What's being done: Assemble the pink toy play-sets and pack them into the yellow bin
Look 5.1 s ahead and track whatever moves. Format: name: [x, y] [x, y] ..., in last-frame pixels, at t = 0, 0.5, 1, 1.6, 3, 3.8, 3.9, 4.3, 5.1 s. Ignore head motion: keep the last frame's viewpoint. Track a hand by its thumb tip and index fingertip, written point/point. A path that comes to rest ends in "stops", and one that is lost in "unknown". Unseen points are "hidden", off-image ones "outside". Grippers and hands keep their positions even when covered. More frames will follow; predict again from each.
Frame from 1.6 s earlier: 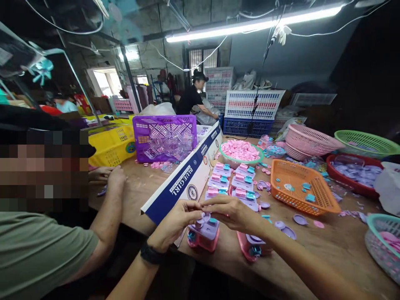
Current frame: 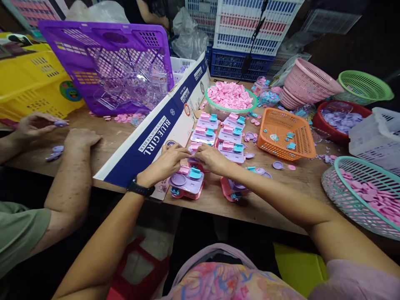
purple toy plate: [267, 176] [267, 176] [267, 176] hidden [188, 131] [176, 127] [178, 126] [181, 124] [196, 136]
purple toy plate: [260, 172] [260, 172] [260, 172] [267, 177] hidden hidden hidden hidden [200, 117]
right hand: [198, 158]/[197, 161] [197, 161]/[195, 163] [280, 172]/[271, 169] [268, 179]/[265, 179] [202, 137]/[200, 138] [200, 139]/[196, 139] [201, 140]/[197, 139] unknown

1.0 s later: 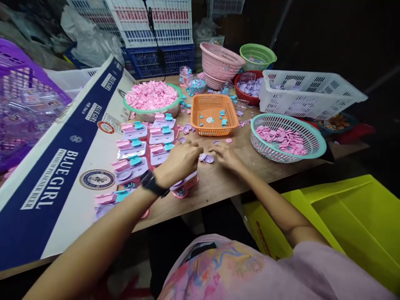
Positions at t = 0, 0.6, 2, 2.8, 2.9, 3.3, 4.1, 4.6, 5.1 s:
purple toy plate: [209, 159] hidden [104, 154] [83, 157] [85, 155] [83, 153] [124, 153] [126, 153] [128, 155]
purple toy plate: [202, 157] [209, 160] hidden hidden hidden hidden [119, 132] [118, 133] [122, 133]
left hand: [194, 157]/[201, 156] [201, 153]/[207, 150] [108, 155]/[103, 161] [84, 157]/[85, 162] [86, 156]/[86, 162] [86, 154]/[85, 158] [109, 163]/[128, 158] stops
right hand: [216, 152]/[208, 152] [210, 162]/[208, 163] [128, 152]/[129, 154] [130, 155]/[127, 156] [130, 155]/[128, 156] unknown

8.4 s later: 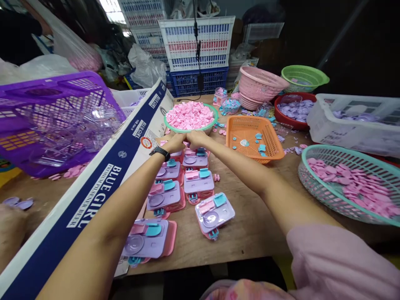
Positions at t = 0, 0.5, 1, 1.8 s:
purple toy plate: [254, 175] [254, 175] [254, 175] [205, 185]
left hand: [180, 146]/[190, 141] [178, 151]/[191, 141] [169, 169]/[182, 162] [170, 197]/[189, 185]
right hand: [192, 146]/[187, 142] [226, 145]/[221, 146] [244, 159]/[241, 162] [211, 185]/[207, 185]

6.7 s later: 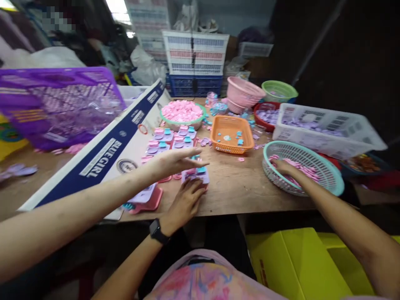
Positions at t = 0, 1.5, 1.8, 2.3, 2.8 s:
handful of small pink toy pieces: [275, 161] [209, 170] [208, 168] [206, 175] [206, 175]
left hand: [197, 197]/[206, 192] [199, 196]/[205, 193] [197, 189]/[200, 184] [193, 193]/[197, 189] [195, 191]/[198, 187]
right hand: [265, 165]/[266, 163] [206, 174]/[203, 167] [214, 173]/[206, 164] [214, 167]/[208, 161] [210, 170]/[208, 165]

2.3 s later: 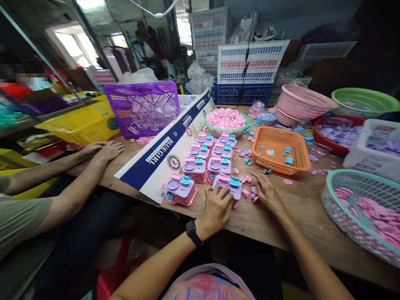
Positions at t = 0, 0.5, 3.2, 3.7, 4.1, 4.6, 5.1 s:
pink round toy piece: hidden hidden hidden hidden hidden [232, 183] [230, 199]

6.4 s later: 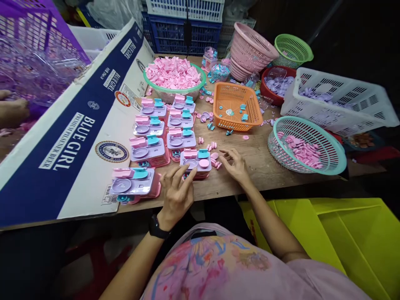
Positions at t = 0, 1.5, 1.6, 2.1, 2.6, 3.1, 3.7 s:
left hand: [187, 181]/[198, 167] [137, 201]/[148, 194] [139, 201]/[147, 192] [121, 205]/[134, 187] [119, 206]/[132, 186] [123, 206]/[134, 186] [165, 195]/[176, 189]
right hand: [219, 157]/[216, 151] [141, 181]/[153, 185] [135, 182]/[148, 188] [122, 186]/[146, 192] [121, 188]/[144, 193] [130, 185]/[150, 191] [221, 146]/[220, 147]

